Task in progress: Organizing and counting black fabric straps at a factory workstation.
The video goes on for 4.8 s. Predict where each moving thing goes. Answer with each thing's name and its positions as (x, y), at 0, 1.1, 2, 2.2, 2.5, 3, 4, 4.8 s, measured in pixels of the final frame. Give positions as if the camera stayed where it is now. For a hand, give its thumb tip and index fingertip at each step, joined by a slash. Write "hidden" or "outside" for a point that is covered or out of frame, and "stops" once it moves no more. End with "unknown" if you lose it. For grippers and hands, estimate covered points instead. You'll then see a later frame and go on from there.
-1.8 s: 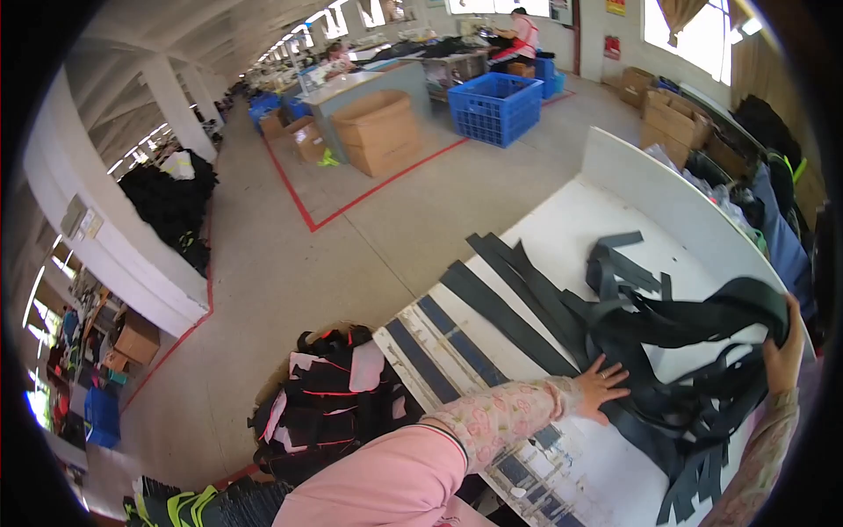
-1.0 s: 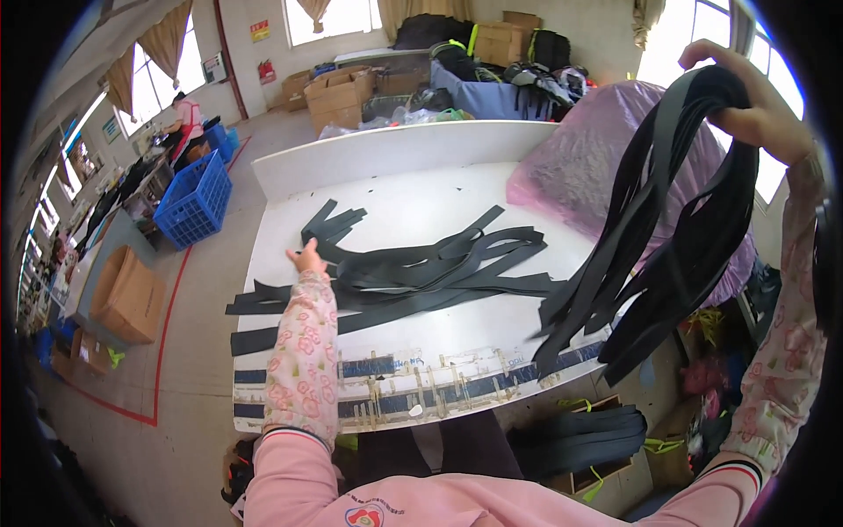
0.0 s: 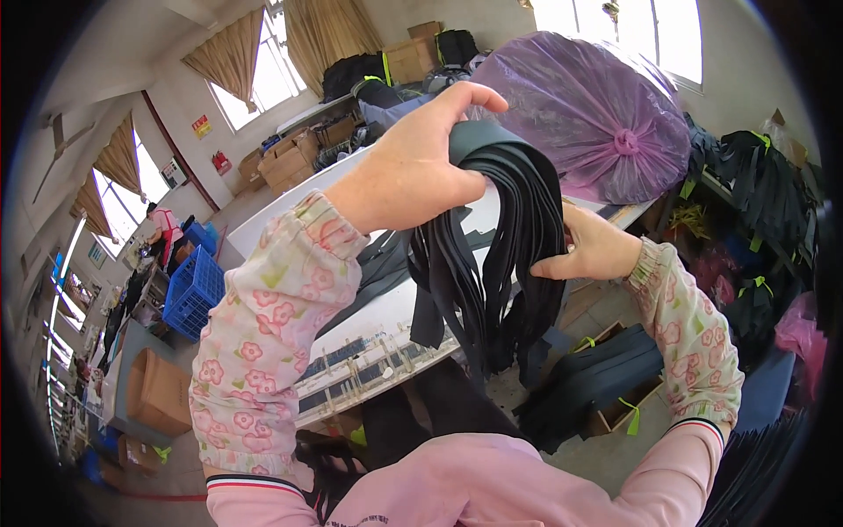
bundle of black fabric straps: (501, 152) (581, 132) (546, 195) (566, 161) (510, 200) (556, 129) (418, 403) (349, 443)
left hand: (477, 186)/(501, 117) (474, 306)/(486, 295) (463, 310)/(463, 303) (453, 353)/(452, 342) (504, 323)/(476, 227) (514, 374)/(514, 316) (335, 423)/(332, 403) (331, 466)/(356, 452)
right hand: (544, 266)/(525, 212) (599, 177)/(570, 106) (554, 229)/(515, 175) (566, 198)/(531, 145) (521, 232)/(484, 185) (532, 188)/(487, 117) (517, 404)/(487, 368) (329, 454)/(328, 437)

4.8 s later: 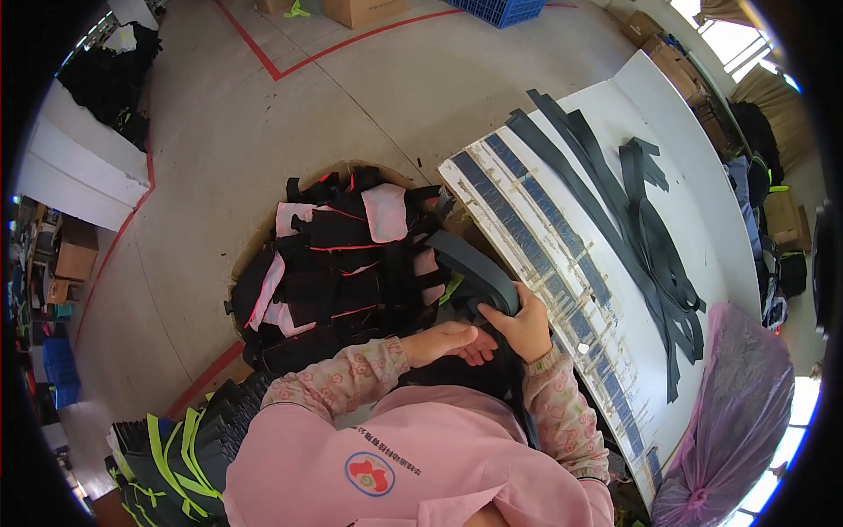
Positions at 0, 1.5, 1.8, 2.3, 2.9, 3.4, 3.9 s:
bundle of black fabric straps: (507, 336) (512, 337) (516, 330) (514, 332) (519, 332) (517, 319) (533, 295)
left hand: (471, 327)/(491, 339) (467, 160)/(517, 168) (515, 209)/(545, 203) (564, 266)/(558, 207) (545, 246)/(557, 224) (534, 198)/(567, 193) (550, 246)/(575, 206)
right hand: (483, 311)/(499, 292) (524, 274)/(518, 256) (565, 238)/(561, 220) (608, 245)/(582, 202) (585, 239)/(582, 211) (494, 302)/(526, 258) (495, 318)/(539, 261)

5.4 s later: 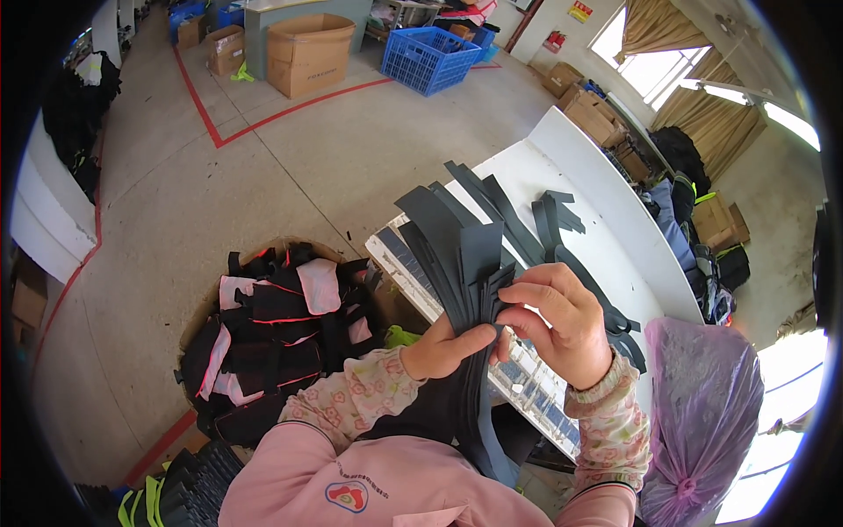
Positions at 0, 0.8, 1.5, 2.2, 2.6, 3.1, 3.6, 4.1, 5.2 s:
bundle of black fabric straps: (472, 375) (471, 385) (472, 388) (472, 391) (469, 391) (477, 392) (493, 393) (490, 391) (498, 402)
left hand: (487, 332)/(513, 313) (497, 341)/(523, 321) (501, 354)/(526, 332) (500, 358)/(526, 338) (482, 340)/(520, 351) (496, 340)/(532, 336) (503, 341)/(541, 324) (497, 335)/(540, 325) (508, 351)/(546, 340)
right hand: (507, 325)/(511, 300) (512, 337)/(527, 302) (519, 325)/(528, 302) (524, 344)/(510, 299) (519, 342)/(528, 320) (542, 322)/(540, 288) (552, 336)/(552, 310) (536, 341)/(515, 299) (549, 341)/(557, 301)

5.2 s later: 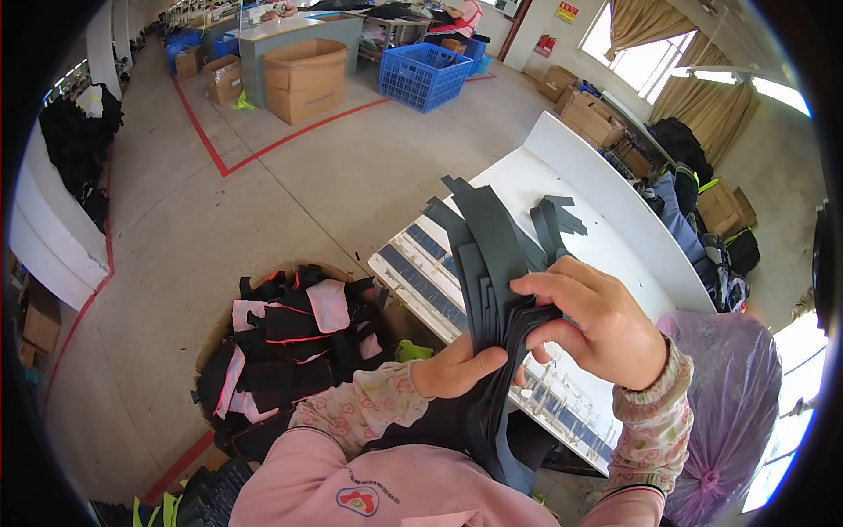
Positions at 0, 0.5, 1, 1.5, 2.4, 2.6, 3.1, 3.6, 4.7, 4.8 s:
bundle of black fabric straps: (490, 402) (485, 401) (482, 402) (489, 406) (507, 423) (521, 403) (514, 402) (507, 404) (499, 410) (499, 410)
left hand: (498, 352)/(539, 341) (485, 342)/(530, 331) (466, 326)/(517, 326) (452, 306)/(511, 282) (488, 288)/(533, 270) (524, 312)/(561, 286) (539, 345)/(579, 339) (530, 338)/(565, 344) (502, 313)/(563, 329) (507, 318)/(564, 329)
right hand: (535, 339)/(537, 299) (539, 333)/(539, 305) (537, 339)/(537, 318) (509, 391)/(505, 369) (569, 362)/(574, 332) (572, 345)/(579, 309) (573, 350)/(571, 301) (570, 353)/(575, 311) (555, 371)/(559, 326) (557, 365)/(561, 321)

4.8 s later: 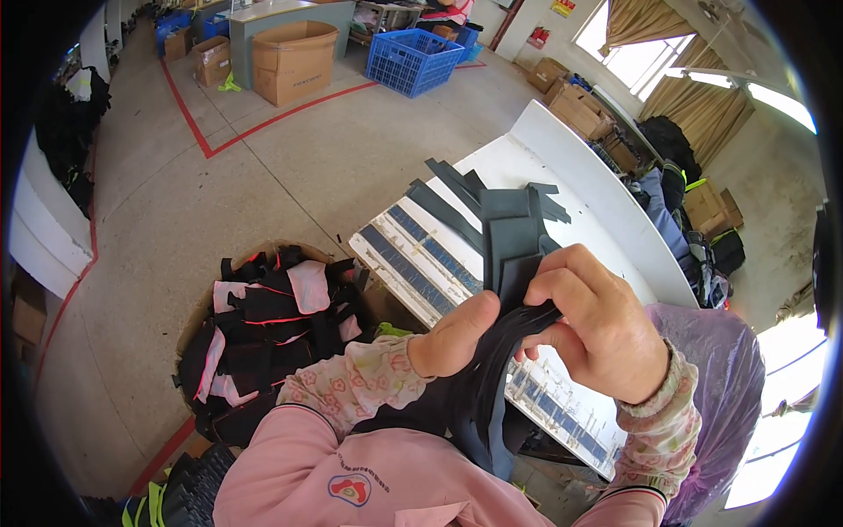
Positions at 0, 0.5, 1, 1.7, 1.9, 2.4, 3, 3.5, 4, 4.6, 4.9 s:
bundle of black fabric straps: (477, 389) (473, 389) (471, 391) (466, 395) (461, 408) (465, 409) (469, 408) (468, 403) (471, 405) (474, 414) (472, 414)
left hand: (485, 293)/(544, 308) (486, 309)/(533, 312) (493, 334)/(527, 321) (493, 344)/(533, 324) (500, 412)/(535, 392) (514, 405)/(548, 363) (514, 403)/(542, 372) (517, 391)/(540, 358) (515, 394)/(537, 364) (510, 412)/(538, 377) (508, 413)/(533, 382)
right hand: (537, 343)/(541, 297) (537, 345)/(538, 296) (539, 349)/(538, 295) (542, 359)/(533, 311) (540, 379)/(519, 330) (534, 397)/(489, 314) (549, 401)/(512, 294) (545, 390)/(524, 321) (546, 393)/(531, 334) (534, 357)/(545, 342) (531, 353)/(541, 342)

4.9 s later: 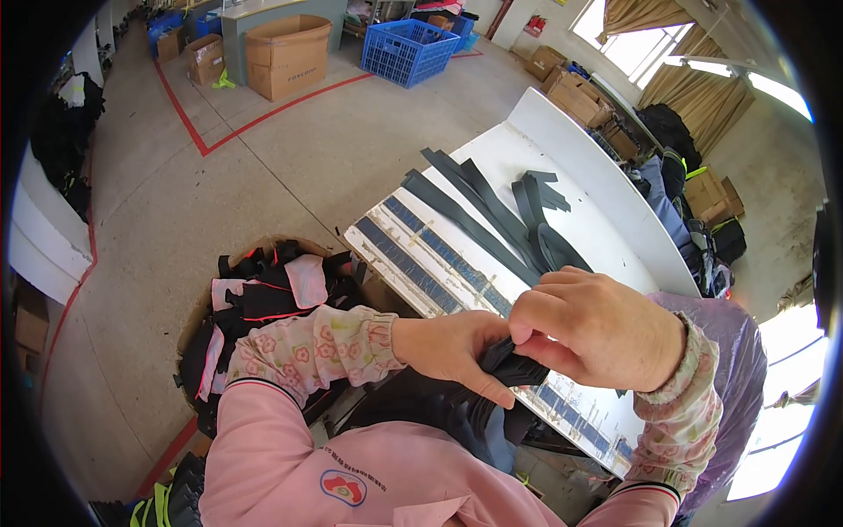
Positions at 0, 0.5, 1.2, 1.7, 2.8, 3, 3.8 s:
bundle of black fabric straps: (469, 411) (466, 411) (467, 412) (483, 403) (512, 390) (517, 402) (622, 453)
left hand: (506, 409)/(532, 377) (504, 408)/(524, 376) (498, 410)/(533, 376) (515, 392)/(533, 361) (624, 375)/(613, 370) (641, 393)/(631, 388) (651, 375)/(639, 366)
right hand: (529, 348)/(538, 337) (526, 351)/(534, 343) (530, 379)/(505, 328) (528, 357)/(512, 312) (511, 370)/(512, 359) (513, 375)/(515, 365) (494, 368)/(501, 363)

